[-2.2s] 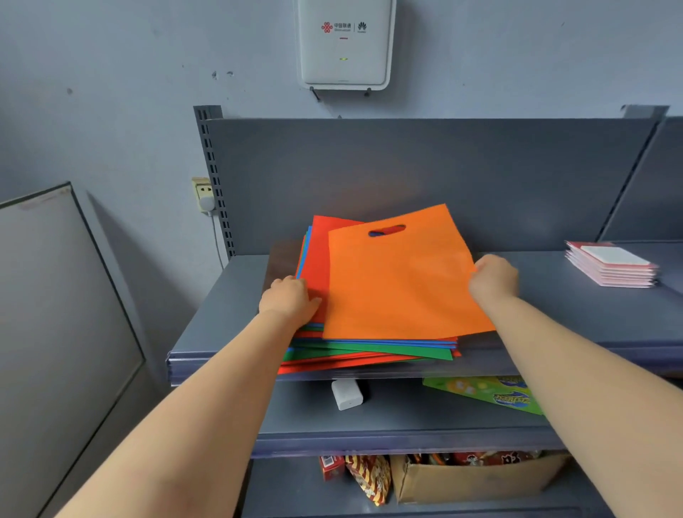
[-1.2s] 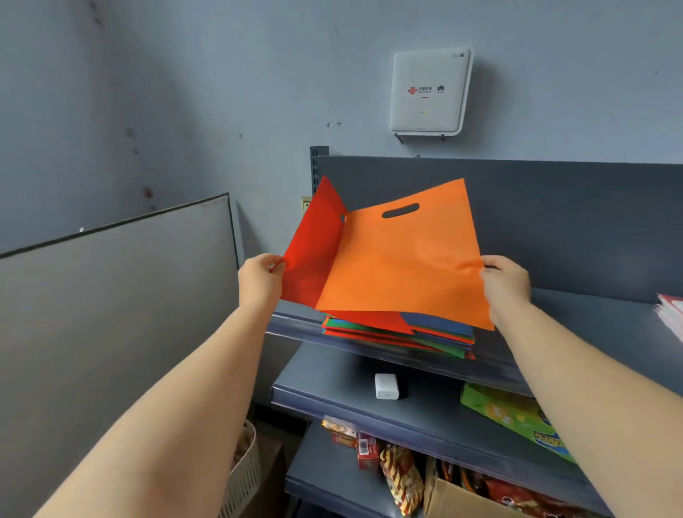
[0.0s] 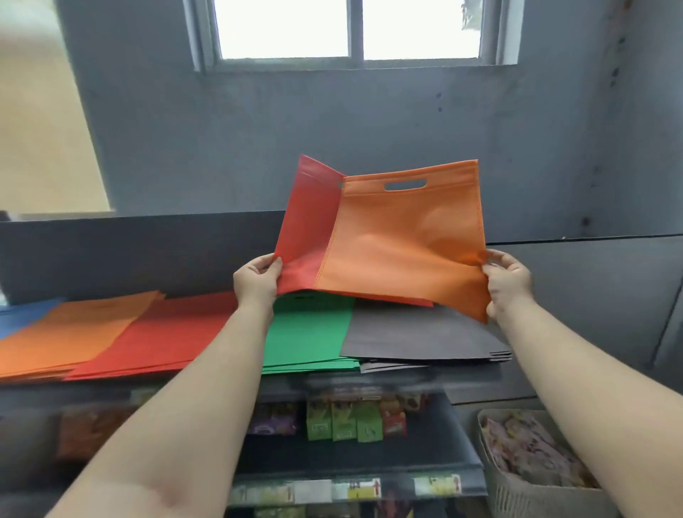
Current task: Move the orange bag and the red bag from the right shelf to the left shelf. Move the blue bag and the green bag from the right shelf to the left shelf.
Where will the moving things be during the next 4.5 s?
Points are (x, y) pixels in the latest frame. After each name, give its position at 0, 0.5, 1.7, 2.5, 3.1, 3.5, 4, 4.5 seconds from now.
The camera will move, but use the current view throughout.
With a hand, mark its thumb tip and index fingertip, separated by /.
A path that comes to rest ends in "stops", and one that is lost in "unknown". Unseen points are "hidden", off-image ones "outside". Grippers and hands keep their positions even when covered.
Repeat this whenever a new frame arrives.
orange bag: (410, 237) (269, 239) (98, 289) (125, 328) stops
red bag: (311, 226) (188, 295) (180, 335) stops
left hand: (282, 261)/(278, 256) (118, 297)/(118, 293) outside (56, 306)/(55, 298) (267, 274)/(268, 259) (460, 299)/(462, 273) outside outside
right hand: (481, 261)/(480, 254) (313, 263)/(307, 256) (125, 283)/(127, 277) (138, 311)/(155, 296) (341, 288)/(363, 267) (623, 345)/(659, 308) outside outside

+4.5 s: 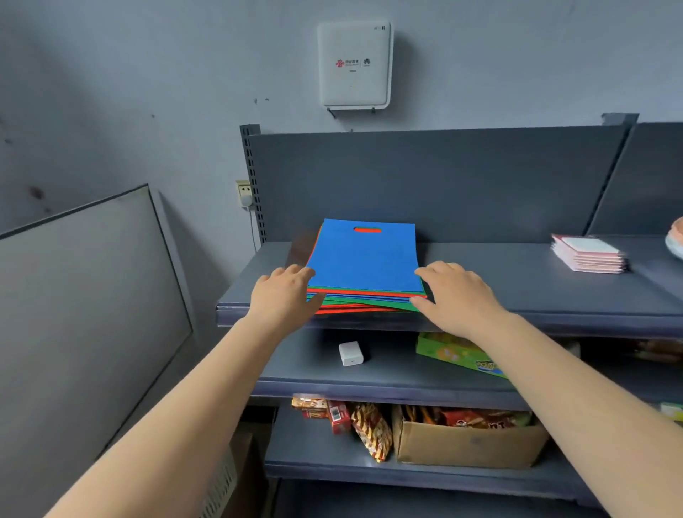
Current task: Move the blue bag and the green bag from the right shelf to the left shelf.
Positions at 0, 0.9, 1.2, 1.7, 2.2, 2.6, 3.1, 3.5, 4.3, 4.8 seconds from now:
blue bag: (365, 257) (378, 254) (392, 255) (395, 256) (326, 263) (250, 313) (28, 489) hidden hidden hidden
green bag: hidden (328, 250) (330, 257) (313, 265) (212, 274) (78, 347) outside hidden hidden hidden
left hand: (323, 287)/(313, 266) (350, 285)/(345, 279) (325, 280)/(309, 275) (284, 273)/(282, 272) (189, 341)/(191, 334) (16, 481)/(15, 481) unknown
right hand: (407, 292)/(414, 266) (418, 280)/(427, 273) (446, 274)/(445, 273) (459, 276)/(450, 256) (407, 302)/(404, 283) (352, 349)/(345, 329) (246, 484)/(234, 457) outside unknown

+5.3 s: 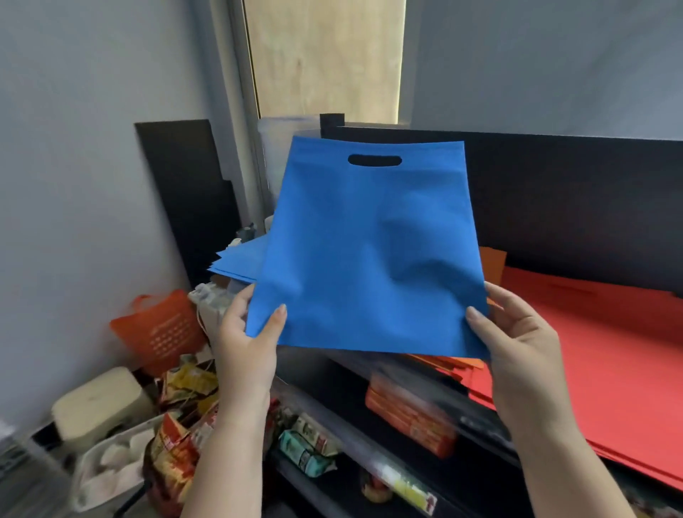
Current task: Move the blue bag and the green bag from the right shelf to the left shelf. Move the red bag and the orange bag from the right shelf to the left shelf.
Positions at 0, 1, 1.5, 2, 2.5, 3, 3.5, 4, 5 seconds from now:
blue bag: (371, 248) (311, 259) (287, 246) stops
left hand: (279, 302)/(272, 278) (254, 262)/(252, 239) (420, 213)/(424, 196) outside unknown
right hand: (464, 308)/(468, 283) (336, 275)/(345, 267) (455, 241)/(470, 231) outside unknown

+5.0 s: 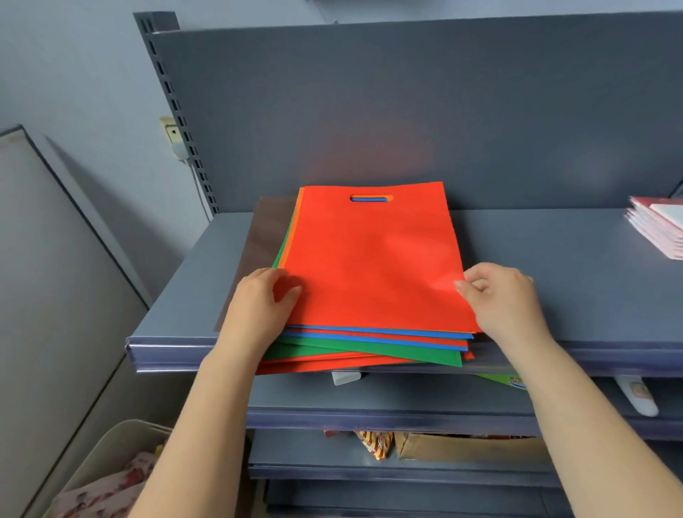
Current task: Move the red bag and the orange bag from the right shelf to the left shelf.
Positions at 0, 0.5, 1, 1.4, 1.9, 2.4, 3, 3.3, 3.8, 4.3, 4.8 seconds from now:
red bag: (379, 258) (418, 240) (387, 239) (288, 321) outside hidden hidden hidden hidden hidden hidden
orange bag: (291, 235) (304, 256) (231, 254) outside hidden hidden hidden hidden hidden hidden hidden
left hand: (296, 286)/(285, 272) (268, 278)/(262, 272) (182, 332)/(184, 335) outside unknown
right hand: (456, 279)/(460, 284) (515, 269)/(510, 266) (501, 278)/(499, 264) (431, 336)/(430, 323) outside unknown

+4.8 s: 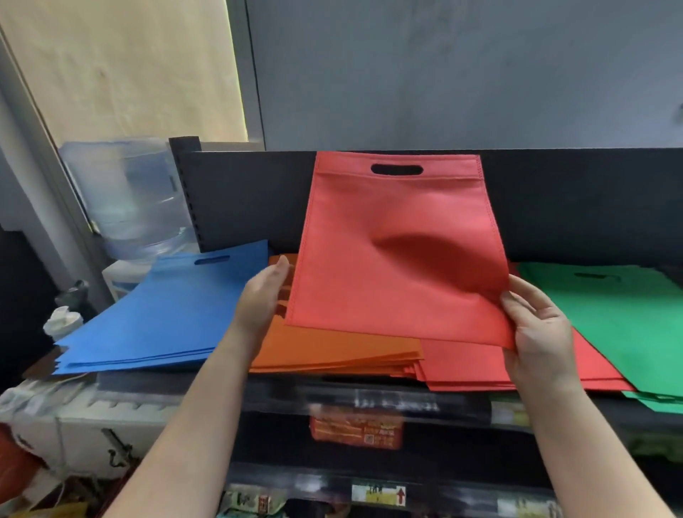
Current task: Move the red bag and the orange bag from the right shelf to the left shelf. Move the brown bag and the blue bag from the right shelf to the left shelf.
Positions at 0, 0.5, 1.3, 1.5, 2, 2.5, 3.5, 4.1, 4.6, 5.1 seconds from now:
red bag: (397, 248) (467, 281) (466, 319) stops
left hand: (288, 254)/(309, 274) (397, 289)/(389, 290) (641, 283)/(606, 249) outside outside outside unknown
right hand: (499, 291)/(498, 274) (580, 300)/(582, 289) outside outside outside unknown

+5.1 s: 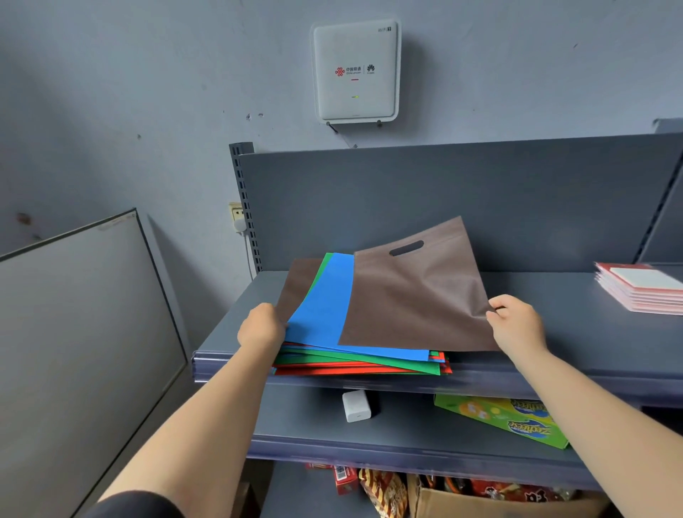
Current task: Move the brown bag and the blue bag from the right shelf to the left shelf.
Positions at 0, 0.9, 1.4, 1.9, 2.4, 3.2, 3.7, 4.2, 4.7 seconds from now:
brown bag: (418, 294) (396, 294) (368, 288) (200, 329) outside outside outside outside hidden
blue bag: (326, 304) (286, 309) (197, 323) outside hidden hidden hidden hidden hidden
left hand: (274, 325)/(273, 329) (233, 311)/(238, 311) (120, 334)/(128, 337) outside unknown
right hand: (494, 312)/(490, 305) (479, 327)/(480, 307) (470, 358)/(471, 331) (332, 412)/(320, 377) outside unknown

